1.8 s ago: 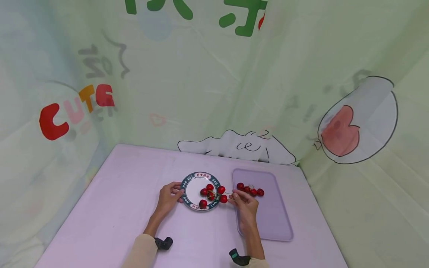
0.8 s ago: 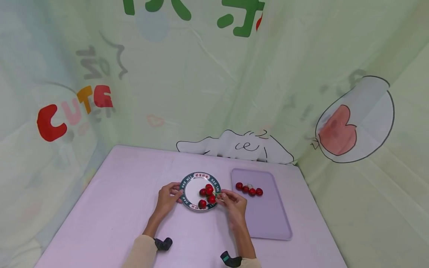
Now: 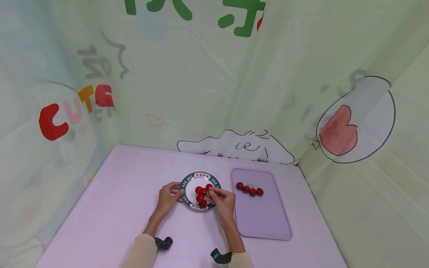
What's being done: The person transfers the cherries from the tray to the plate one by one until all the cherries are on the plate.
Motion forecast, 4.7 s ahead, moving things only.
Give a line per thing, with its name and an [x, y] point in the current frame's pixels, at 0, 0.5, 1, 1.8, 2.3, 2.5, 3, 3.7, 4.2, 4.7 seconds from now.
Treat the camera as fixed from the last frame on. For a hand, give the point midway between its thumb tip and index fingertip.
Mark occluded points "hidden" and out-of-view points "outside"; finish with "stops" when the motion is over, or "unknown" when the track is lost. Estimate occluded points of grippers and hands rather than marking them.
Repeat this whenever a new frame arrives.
right hand: [220, 189] [216, 190] [216, 192] [217, 194] [220, 193] [224, 193] [238, 191] [254, 188] [261, 187] [261, 185]

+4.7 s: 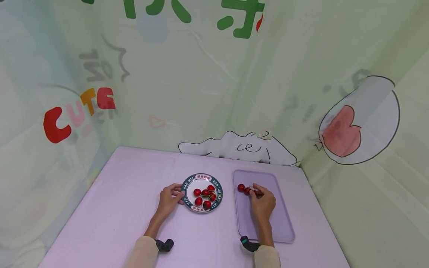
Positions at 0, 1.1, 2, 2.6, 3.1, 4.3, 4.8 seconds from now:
red cherry: [241, 188] [241, 187] [239, 184] [233, 184] [228, 184] [216, 182] [211, 182]
right hand: [262, 187] [261, 188] [260, 186] [255, 185] [250, 184] [237, 180] [232, 179]

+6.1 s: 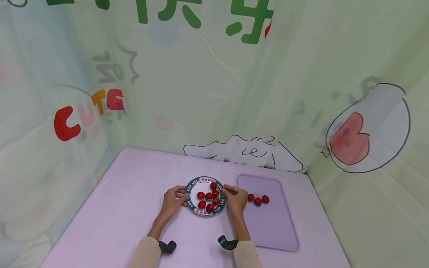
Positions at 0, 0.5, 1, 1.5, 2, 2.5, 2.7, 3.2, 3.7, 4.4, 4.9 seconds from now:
red cherry: [265, 199] [265, 199] hidden hidden hidden hidden hidden hidden [259, 195] [250, 190] [242, 189]
right hand: [234, 187] [245, 185] [258, 184] [266, 186] [266, 188] [266, 189] [268, 188] [275, 188] [275, 188] [271, 186] [264, 186]

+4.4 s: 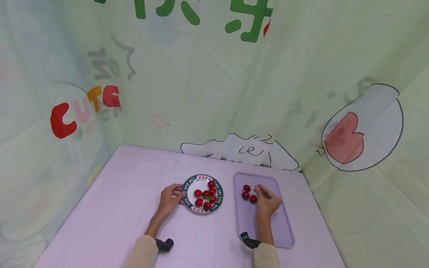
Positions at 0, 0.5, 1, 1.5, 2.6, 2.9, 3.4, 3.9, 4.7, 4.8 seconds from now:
red cherry: [247, 188] [239, 187] [229, 186] [218, 187] [206, 187] stops
right hand: [267, 185] [260, 184] [251, 183] [239, 183] [227, 183] [224, 184] [223, 184] [237, 181] [247, 182] [247, 182]

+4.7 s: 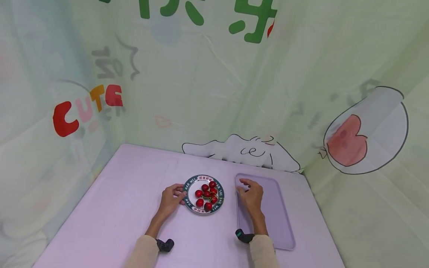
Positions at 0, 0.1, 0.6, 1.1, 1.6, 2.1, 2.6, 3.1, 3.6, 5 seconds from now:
red cherry: hidden hidden hidden hidden hidden [242, 191] [237, 188] [231, 186] [224, 187] [196, 194]
right hand: [248, 183] [249, 183] [249, 185] [248, 186] [251, 185] [253, 182] [253, 181] [249, 179] [242, 180] [210, 185]

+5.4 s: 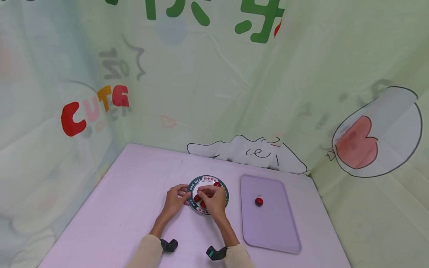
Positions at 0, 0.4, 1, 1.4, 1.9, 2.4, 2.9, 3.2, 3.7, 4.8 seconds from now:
right hand: [208, 189] [208, 191] [214, 190] [231, 185] [250, 180] [265, 181] [275, 185] [276, 190] [273, 194] [273, 195]

